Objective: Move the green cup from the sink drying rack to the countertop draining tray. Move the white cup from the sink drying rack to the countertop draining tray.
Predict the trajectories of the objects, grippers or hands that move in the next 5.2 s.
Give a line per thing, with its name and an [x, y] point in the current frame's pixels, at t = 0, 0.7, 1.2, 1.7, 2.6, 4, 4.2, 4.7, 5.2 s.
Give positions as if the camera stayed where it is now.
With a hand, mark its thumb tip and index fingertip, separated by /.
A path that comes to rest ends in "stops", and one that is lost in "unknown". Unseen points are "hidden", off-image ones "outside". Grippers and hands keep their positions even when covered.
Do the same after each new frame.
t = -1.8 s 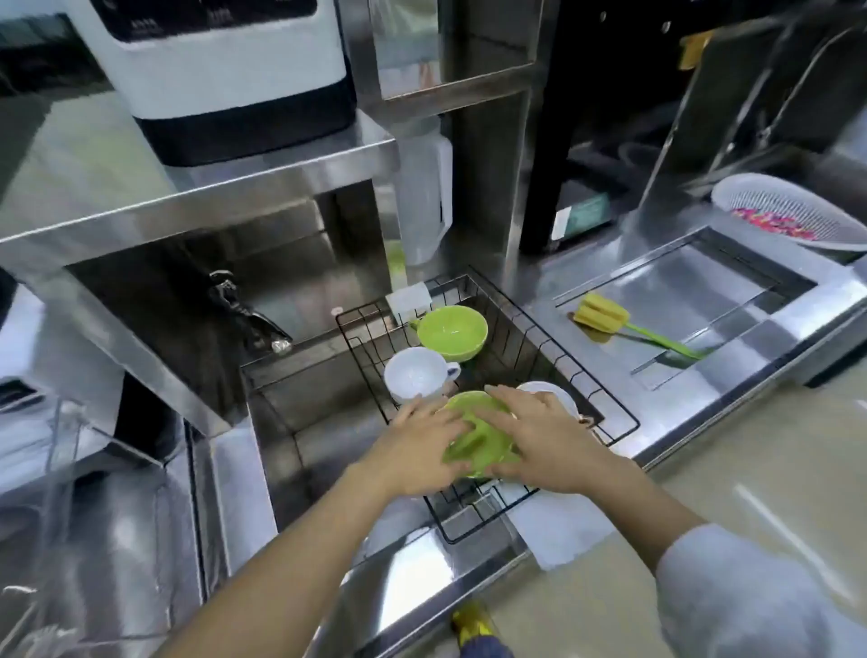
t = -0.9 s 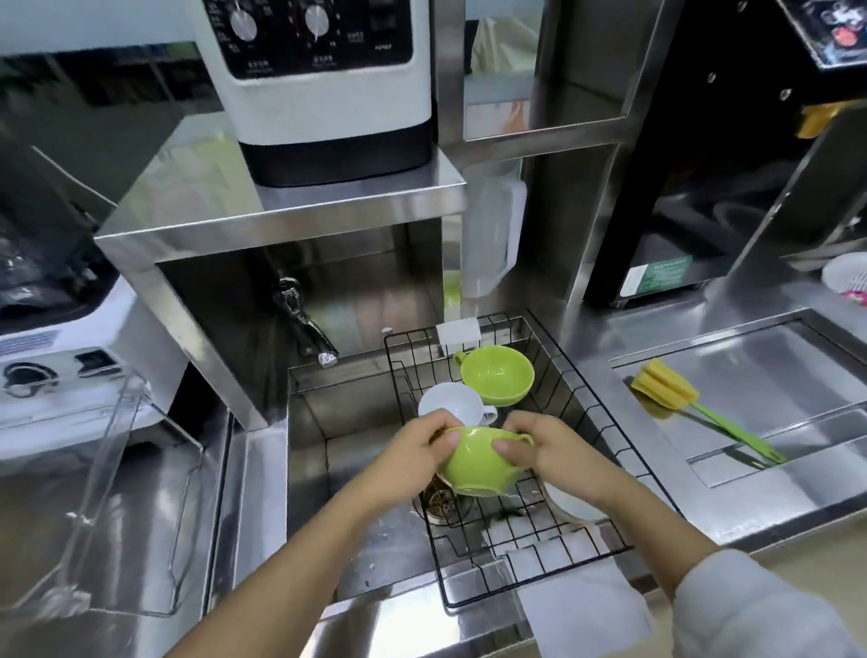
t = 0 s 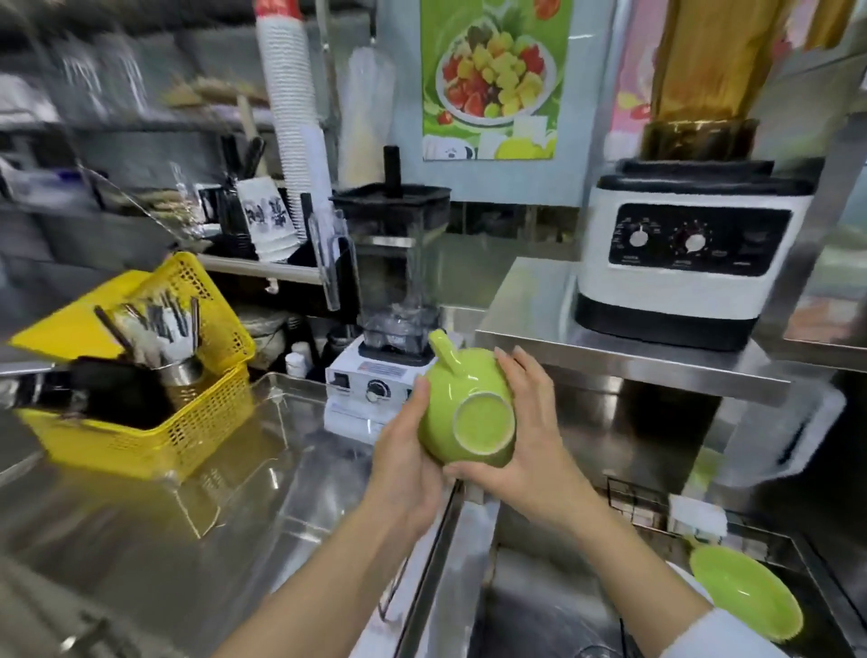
large green cup: [467, 406] [313, 390] [288, 409] [297, 401] hidden [289, 414] stops
white cup with gold trim: outside outside outside outside outside [622, 494] [534, 458] [322, 388] [208, 395]
left hand: [426, 377]/[458, 383] [294, 373]/[279, 341] [267, 380]/[262, 382] [304, 383]/[289, 369] [716, 573]/[704, 518] [580, 503]/[596, 505] [526, 453]/[530, 466] [386, 444]/[359, 363] [258, 399]/[259, 373]
right hand: [442, 473]/[487, 348] [286, 442]/[301, 349] [262, 435]/[279, 374] [291, 415]/[293, 357] [704, 597]/[729, 523] [639, 540]/[628, 475] [554, 500]/[558, 443] [393, 396]/[382, 417] [248, 444]/[269, 372]

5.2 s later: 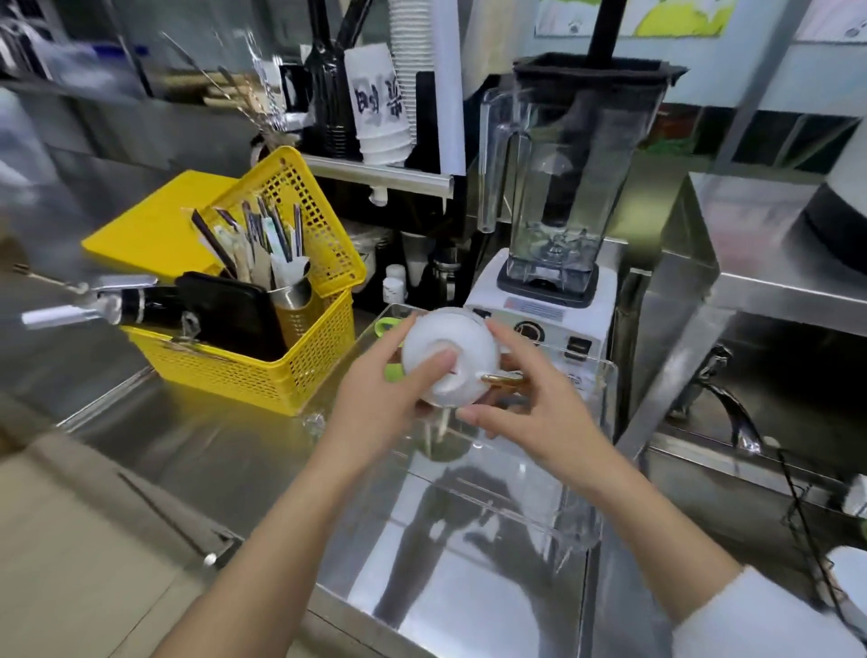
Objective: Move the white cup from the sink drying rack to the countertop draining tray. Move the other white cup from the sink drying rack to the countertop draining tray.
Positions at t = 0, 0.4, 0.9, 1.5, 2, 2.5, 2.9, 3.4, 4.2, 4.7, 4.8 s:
white cup with gold trim: [450, 357] [388, 396] [377, 406] [369, 405] stops
plain white cup: [848, 583] [848, 583] [848, 583] [848, 583] [848, 583] outside outside outside [641, 411] [505, 446] [501, 450]
left hand: [457, 352]/[439, 314] [383, 352]/[369, 370] [366, 367]/[357, 396] [608, 379]/[570, 339] outside [856, 651]/outside outside outside [640, 371]/[632, 358] [490, 413]/[492, 405] [489, 417]/[488, 412]
right hand: [454, 411]/[479, 320] [390, 433]/[412, 386] [379, 435]/[419, 423] [596, 414]/[615, 355] outside outside outside outside [692, 439]/[712, 438] [542, 455]/[561, 465] [538, 459]/[556, 470]

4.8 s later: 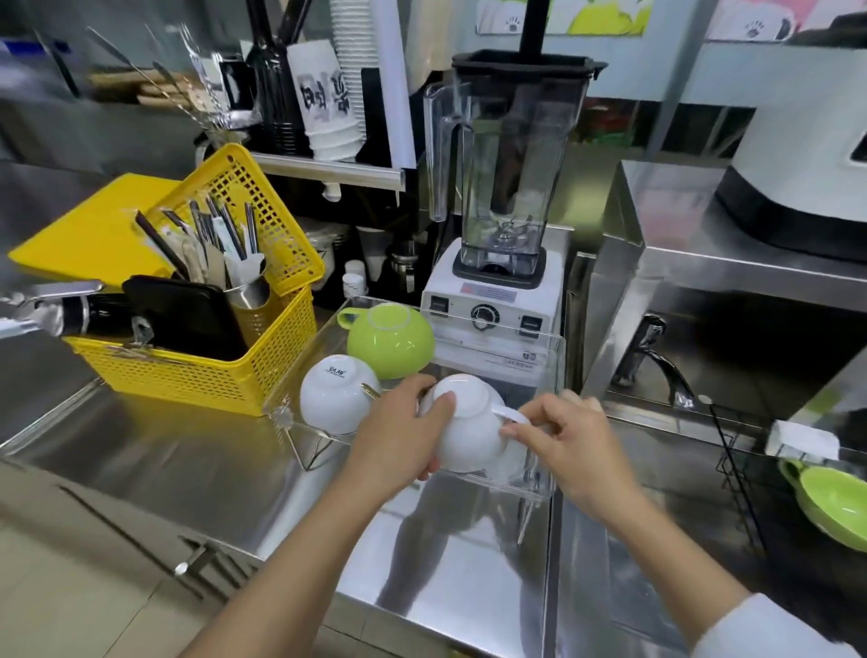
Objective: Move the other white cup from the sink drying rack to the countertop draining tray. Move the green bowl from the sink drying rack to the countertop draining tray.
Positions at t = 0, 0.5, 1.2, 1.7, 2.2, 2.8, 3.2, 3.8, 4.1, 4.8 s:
green bowl with handle: [834, 505] [834, 505] [834, 505] [857, 504] [854, 509] [855, 454] [782, 387] [563, 334] [530, 320] [515, 351]
left hand: [451, 391]/[450, 387] [483, 353]/[452, 326] [858, 451]/[818, 408] [854, 495]/[821, 477] [818, 445]/[834, 479] [805, 408]/[805, 422] [721, 343]/[721, 356] [567, 385]/[552, 272] [528, 376]/[510, 271] [507, 390]/[500, 309]
right hand: [498, 426]/[513, 433] [517, 422]/[527, 378] [851, 468]/outside outside outside outside/[859, 443] outside/[787, 382] [583, 410]/[567, 296] [538, 382]/[542, 267] [510, 399]/[513, 310]

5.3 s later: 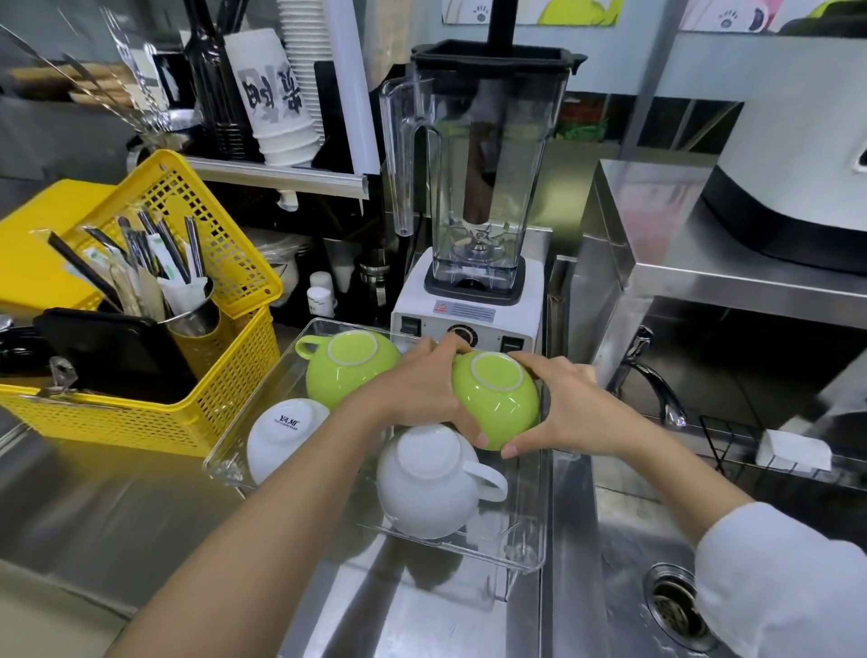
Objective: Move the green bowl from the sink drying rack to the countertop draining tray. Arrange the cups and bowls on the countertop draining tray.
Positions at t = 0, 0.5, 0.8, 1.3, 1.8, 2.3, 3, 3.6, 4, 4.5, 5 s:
white cup with gold trim: [284, 436] [284, 436] [284, 436] [284, 436] [284, 436] [284, 436] [284, 436] [309, 444] [308, 445] [281, 429] [281, 429]
plain white cup: [429, 480] [429, 480] [429, 480] [429, 480] [429, 480] [438, 478] [457, 489] stops
green bowl with handle: [494, 396] [496, 396] [488, 398] [491, 398] [488, 404] [488, 404] [488, 404] [488, 404] [488, 404] [478, 396] [488, 374]
left hand: [486, 443]/[477, 352] [494, 427]/[472, 345] [480, 393]/[462, 345] [482, 387]/[460, 340] [455, 375]/[440, 336] [472, 491]/[454, 405] [476, 501]/[463, 403] [300, 410]/[298, 387] [305, 407]/[292, 388] [413, 379]/[435, 359] [418, 327]/[444, 313]
right hand: [495, 451]/[498, 347] [492, 449]/[498, 333] [484, 421]/[494, 343] [489, 427]/[500, 343] [493, 421]/[498, 369] [478, 486]/[477, 473] [500, 495]/[504, 477] [339, 447]/[365, 445] [331, 435]/[354, 432] [491, 439]/[495, 353] [493, 415]/[508, 331]

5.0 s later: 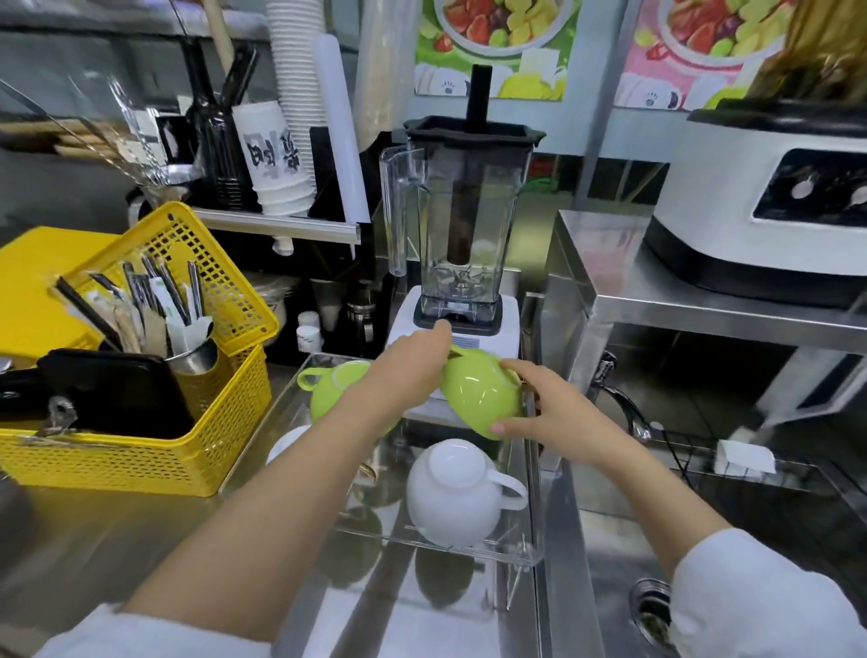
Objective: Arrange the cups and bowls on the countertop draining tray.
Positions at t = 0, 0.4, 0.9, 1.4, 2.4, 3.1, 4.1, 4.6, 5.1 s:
large green cup: [341, 391] [341, 391] [341, 391] [341, 391] [341, 391] [373, 409] [371, 375] [360, 284] [375, 341]
green bowl with handle: [481, 391] [508, 341] [525, 318] [490, 365] [476, 408] [454, 411] [438, 421] stops
left hand: [416, 354]/[438, 341] [466, 300]/[470, 288] [476, 301]/[490, 302] [420, 366]/[440, 328] [398, 413]/[462, 368] [407, 374]/[409, 345] [386, 414]/[369, 330] [393, 318]/[352, 216] [353, 270]/[407, 310]
right hand: [487, 429]/[495, 354] [498, 385]/[515, 304] [519, 373]/[533, 297] [519, 373]/[514, 357] [508, 422]/[493, 384] [497, 424]/[493, 407] [371, 427]/[378, 342] [351, 360]/[338, 244] [384, 383]/[379, 257]

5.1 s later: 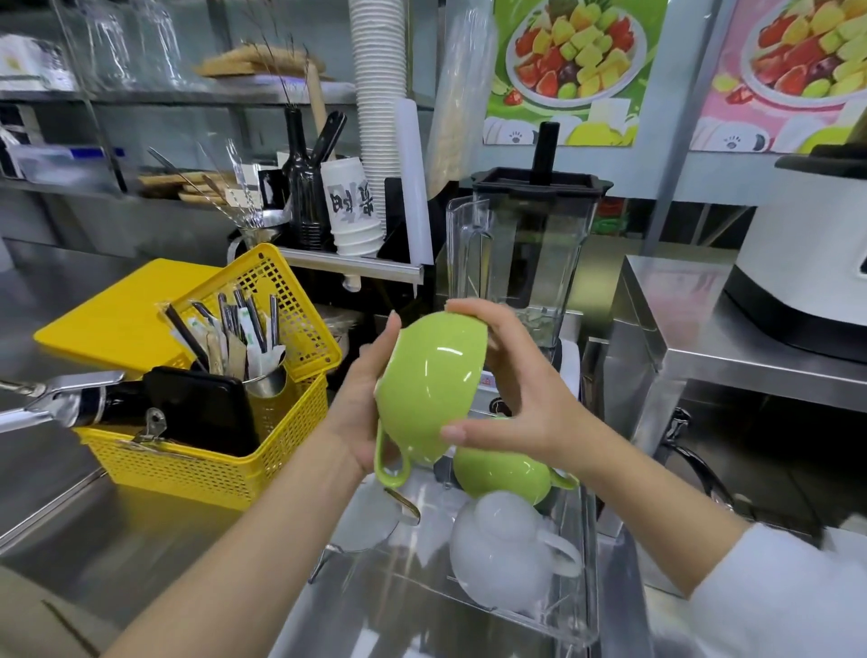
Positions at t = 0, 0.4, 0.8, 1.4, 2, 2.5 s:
large green cup: [431, 385] [402, 318] [395, 343] [393, 420] [397, 430] [400, 432]
left hand: [415, 317]/[464, 357] [362, 285]/[408, 292] [367, 297]/[384, 306] [396, 388]/[376, 396] [387, 406]/[360, 413] [393, 404]/[369, 415]
right hand: [437, 428]/[440, 305] [430, 398]/[437, 355] [432, 380]/[458, 380] [425, 439]/[452, 433] [428, 452]/[452, 436] [441, 445]/[462, 443]

